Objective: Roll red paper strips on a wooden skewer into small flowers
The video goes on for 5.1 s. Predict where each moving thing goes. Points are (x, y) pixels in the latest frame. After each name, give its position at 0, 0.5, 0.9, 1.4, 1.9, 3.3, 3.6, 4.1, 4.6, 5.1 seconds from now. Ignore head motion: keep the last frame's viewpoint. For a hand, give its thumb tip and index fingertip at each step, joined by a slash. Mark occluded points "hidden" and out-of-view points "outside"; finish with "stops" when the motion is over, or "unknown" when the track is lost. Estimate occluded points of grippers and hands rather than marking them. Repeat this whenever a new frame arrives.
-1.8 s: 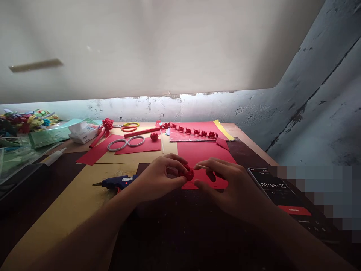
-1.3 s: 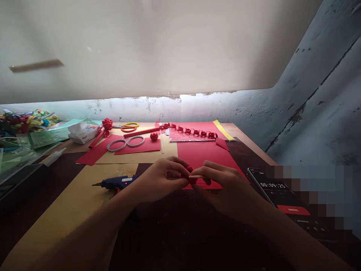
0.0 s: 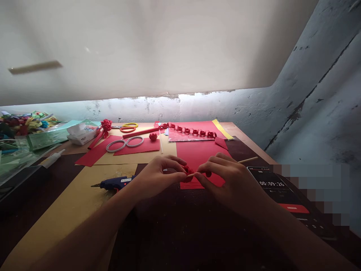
right hand: (198, 174)/(198, 174) (196, 175)/(196, 174) (195, 175)/(195, 174) (196, 176)/(195, 176) (197, 176)/(195, 177) (198, 176)/(191, 176) (198, 176)/(190, 177) (198, 177)/(191, 178) (198, 178)/(191, 180) (198, 177)/(194, 176)

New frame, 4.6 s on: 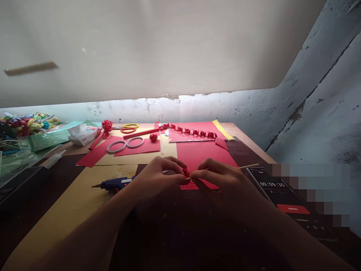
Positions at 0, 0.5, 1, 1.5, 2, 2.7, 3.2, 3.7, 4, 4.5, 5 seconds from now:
left hand: (191, 180)/(188, 182) (193, 180)/(186, 183) (192, 176)/(188, 183) (190, 175)/(187, 182) (191, 176)/(187, 179) (189, 172)/(189, 176) (190, 173)/(188, 176) (189, 172)/(190, 176) (191, 175)/(187, 179) stops
right hand: (197, 179)/(191, 181) (198, 178)/(194, 177) (196, 176)/(194, 177) (197, 177)/(194, 176) (198, 176)/(194, 175) (197, 176)/(192, 175) (198, 175)/(192, 175) stops

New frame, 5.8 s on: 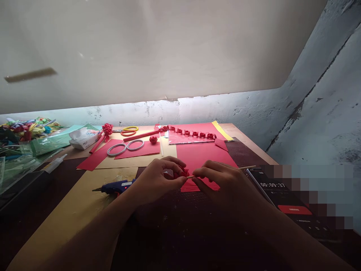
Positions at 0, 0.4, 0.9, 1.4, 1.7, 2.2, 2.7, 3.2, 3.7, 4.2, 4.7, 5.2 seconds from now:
wooden skewer: (221, 172) (220, 170) (221, 174) (221, 172) (222, 174) (224, 177) (224, 179) (222, 176) (222, 176) (222, 178) (223, 177) (222, 175)

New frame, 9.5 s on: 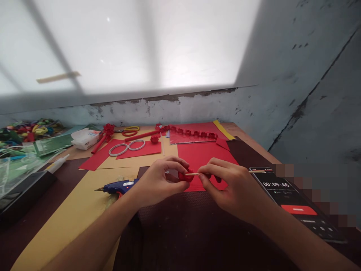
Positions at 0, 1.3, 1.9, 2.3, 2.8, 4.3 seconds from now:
wooden skewer: (224, 172) (222, 173) (223, 172) (224, 172) (225, 173) (219, 152)
left hand: (190, 183)/(192, 180) (187, 172)/(190, 181) (190, 178)/(191, 183) (189, 176)/(191, 183) (190, 177)/(189, 182) (192, 170)/(195, 174)
right hand: (202, 174)/(197, 176) (200, 177)/(195, 179) (201, 178)/(196, 179) (201, 178)/(196, 179) (201, 178)/(196, 180) (192, 178)/(194, 174)

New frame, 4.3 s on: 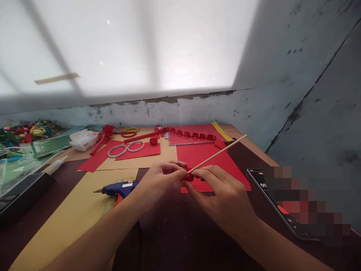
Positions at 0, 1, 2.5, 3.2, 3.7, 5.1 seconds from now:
wooden skewer: (217, 154) (208, 145) (219, 151) (222, 154) (218, 152) (218, 153)
curled red paper flower strip: (189, 176) (190, 175) (185, 169) stops
left hand: (190, 172)/(193, 176) (191, 173)/(193, 178) (189, 176)/(189, 179) (188, 175)/(190, 183) (188, 177)/(189, 181) (186, 178)/(188, 183)
right hand: (190, 179)/(192, 176) (194, 179)/(193, 177) (202, 159)/(201, 173) (198, 165)/(203, 179) (198, 164)/(200, 177) (196, 168)/(200, 178)

